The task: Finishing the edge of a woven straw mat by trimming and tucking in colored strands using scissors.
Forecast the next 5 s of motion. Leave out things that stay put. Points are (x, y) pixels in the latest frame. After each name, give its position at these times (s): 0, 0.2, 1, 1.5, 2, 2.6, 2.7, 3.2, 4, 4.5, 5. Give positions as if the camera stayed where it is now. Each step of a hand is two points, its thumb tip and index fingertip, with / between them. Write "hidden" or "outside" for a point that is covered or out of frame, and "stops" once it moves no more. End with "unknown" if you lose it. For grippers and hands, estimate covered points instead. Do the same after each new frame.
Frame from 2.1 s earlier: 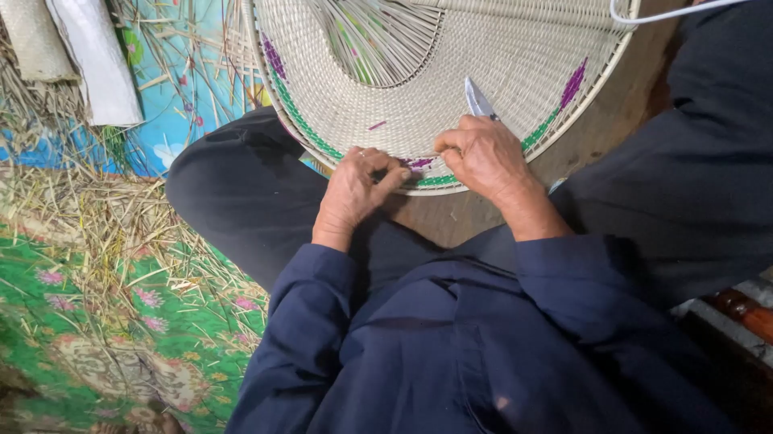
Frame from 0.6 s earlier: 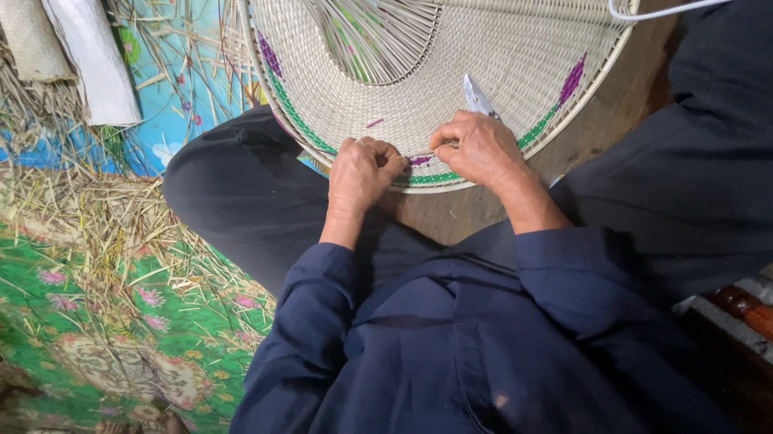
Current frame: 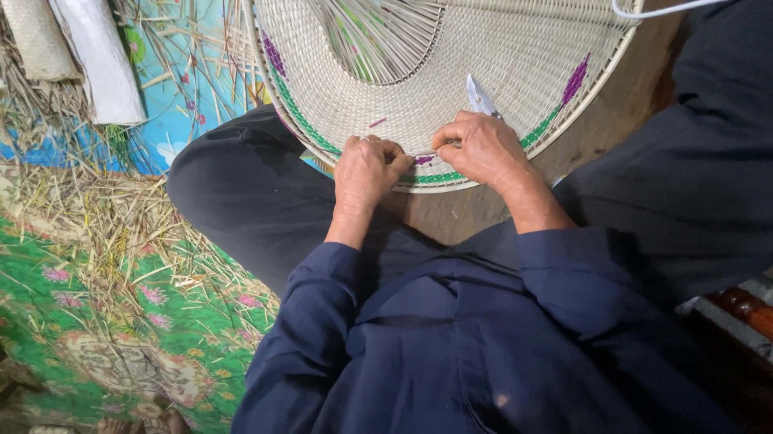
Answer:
long purple straw strand: hidden hidden (410, 157) (412, 157) (417, 155) (422, 153) (423, 152) (451, 143) (400, 159) (434, 156) (485, 146)
thin wooden pick: (431, 152) (432, 152) (434, 151) (435, 150) (436, 147) (424, 162) (425, 164) (433, 162) (448, 159) stops
left hand: (407, 161)/(398, 168) (410, 162)/(402, 166) (411, 160)/(402, 161) (411, 158)/(402, 161) (422, 159)/(405, 156) (417, 156)/(406, 156) (419, 162)/(408, 155) (417, 177)/(403, 143) (410, 217)/(410, 178) (413, 204)/(411, 164) (408, 202)/(412, 165)
right hand: (444, 151)/(438, 152) (446, 150)/(439, 151) (447, 149)/(447, 150) (448, 149)/(446, 150) (449, 147)/(448, 149) (442, 151)/(447, 156) (444, 154)/(450, 157) (509, 135)/(515, 140) (453, 152)/(463, 160) (453, 154)/(457, 152) (554, 132)/(570, 134)

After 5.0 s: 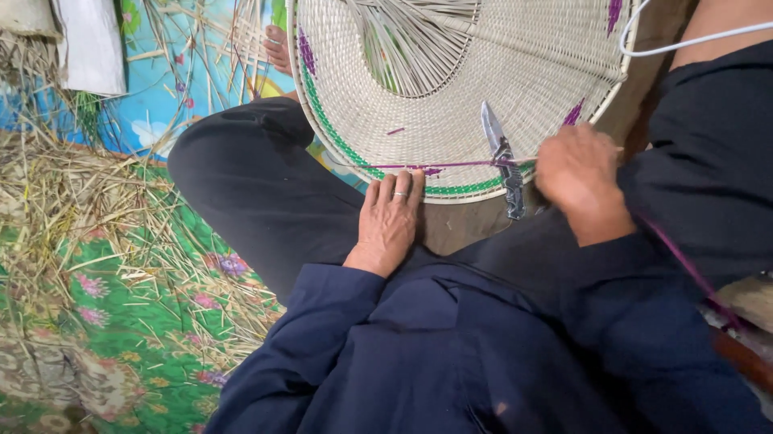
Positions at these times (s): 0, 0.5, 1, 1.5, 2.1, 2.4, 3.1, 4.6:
long purple straw strand: (483, 163) (531, 153) (474, 161) (490, 168) (568, 176) (561, 171) (435, 161) (431, 160)
thin wooden pick: (446, 169) (445, 171) hidden hidden (471, 165) (437, 161) (450, 160) (453, 158)
left hand: (410, 206)/(420, 171) (418, 217)/(419, 175) (423, 237)/(422, 184) (425, 238)/(424, 188) (424, 237)/(424, 189) stops
right hand: (547, 157)/(558, 161) (457, 157)/(462, 159) (490, 170)/(502, 168) (520, 165)/(536, 169) (491, 158)/(498, 167) (455, 159)/(457, 168) (470, 156)/(472, 164) (471, 161)/(479, 166)

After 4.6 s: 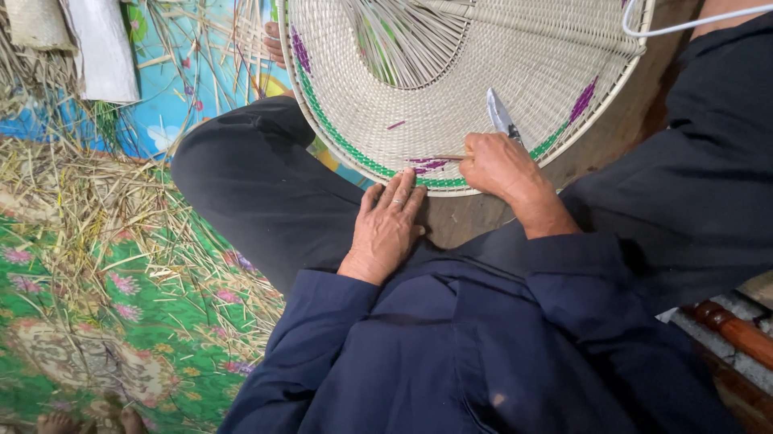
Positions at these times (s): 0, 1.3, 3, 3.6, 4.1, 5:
long purple straw strand: (429, 159) hidden (280, 154) (261, 131) (254, 126) (260, 128)
thin wooden pick: (452, 157) (442, 170) hidden (426, 155) stops
left hand: (420, 234)/(422, 188) (429, 159)/(385, 100) outside (394, 161)/(383, 158) (381, 159)/(375, 163) (389, 159)/(377, 168)
right hand: (470, 160)/(478, 163) (456, 171)/(457, 176) (462, 152)/(458, 151) (445, 147)/(460, 146) (438, 158)/(443, 156) (435, 156)/(437, 158)

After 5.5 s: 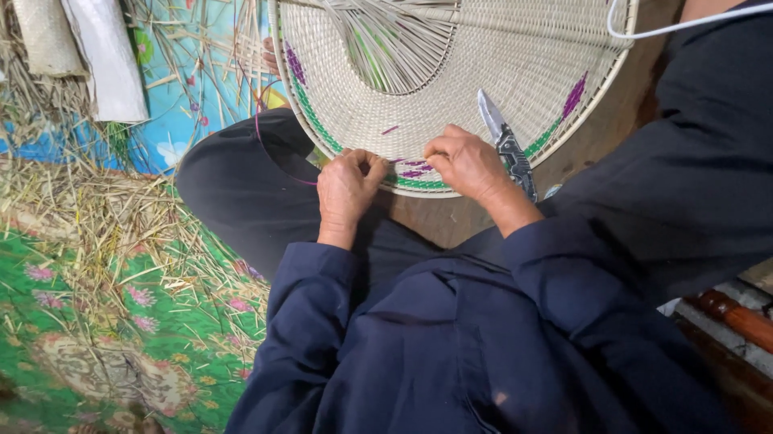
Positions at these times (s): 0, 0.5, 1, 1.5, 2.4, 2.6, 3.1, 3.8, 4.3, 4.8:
long purple straw strand: (261, 140) (268, 140) (269, 139) (270, 139) (272, 140) (289, 128) (289, 129) (290, 130) (292, 126) (411, 162)
thin wooden pick: (422, 162) (422, 162) (422, 161) (422, 162) (438, 157) (430, 160) (441, 155) (433, 161) stops
left hand: (385, 166)/(374, 175) (385, 169)/(376, 176) (385, 168)/(377, 176) (388, 170)/(381, 178) (392, 164)/(386, 169) (402, 162)/(392, 164) (410, 162)/(417, 157) (404, 174)/(402, 169) (408, 174)/(394, 174) (411, 171)/(396, 171)
right hand: (431, 162)/(429, 162) (431, 164)/(426, 160) (432, 164)/(426, 161) (432, 162)/(425, 161) (437, 164)/(434, 160) (430, 166)/(434, 161) (446, 168)/(454, 169) (438, 160)/(441, 159) stops

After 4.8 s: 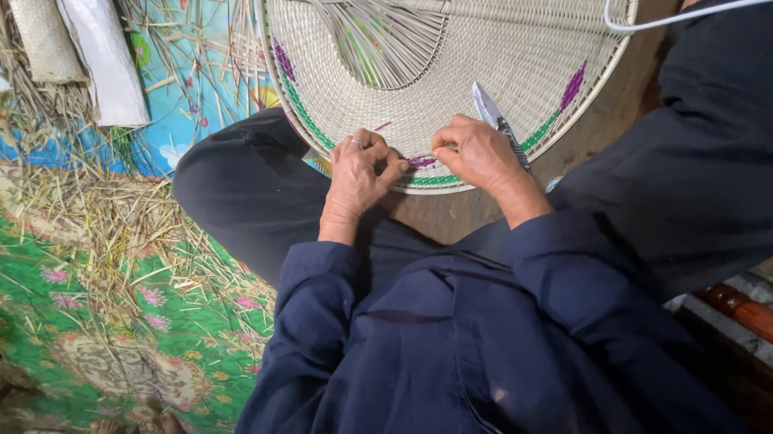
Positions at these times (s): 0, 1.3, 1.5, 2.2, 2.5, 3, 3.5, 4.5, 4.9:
left hand: (408, 168)/(393, 168) (407, 163)/(398, 164) (406, 164)/(397, 164) (408, 165)/(398, 161) (409, 165)/(399, 162) (413, 165)/(402, 162) (414, 164)/(401, 162) (416, 156)/(402, 156) (415, 164)/(405, 157)

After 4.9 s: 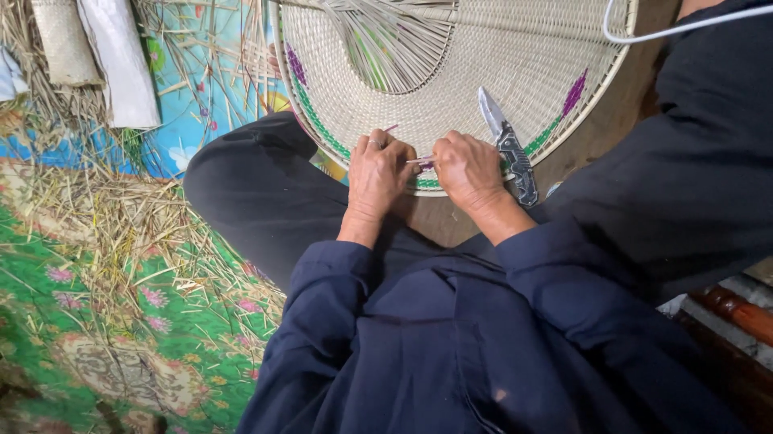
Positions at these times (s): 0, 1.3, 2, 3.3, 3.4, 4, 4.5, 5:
long purple straw strand: (424, 162) (376, 161) (398, 163) (438, 160) (427, 163) (588, 139) (581, 161) (573, 171)
thin wooden pick: (420, 159) (430, 164) hidden (448, 163) (424, 168) hidden hidden (446, 160)
left hand: (417, 168)/(408, 160) (418, 219)/(420, 184) (419, 228)/(422, 187) (422, 235)/(420, 191) (421, 235)/(420, 191) (422, 236)/(423, 194) (422, 235)/(422, 193) (419, 233)/(413, 190)
right hand: (438, 154)/(446, 159) (448, 161)/(454, 159) (456, 157)/(462, 152) (466, 165)/(477, 168) (445, 160)/(453, 167) (469, 155)/(473, 167) (466, 157)/(473, 161) (457, 158)/(470, 164)

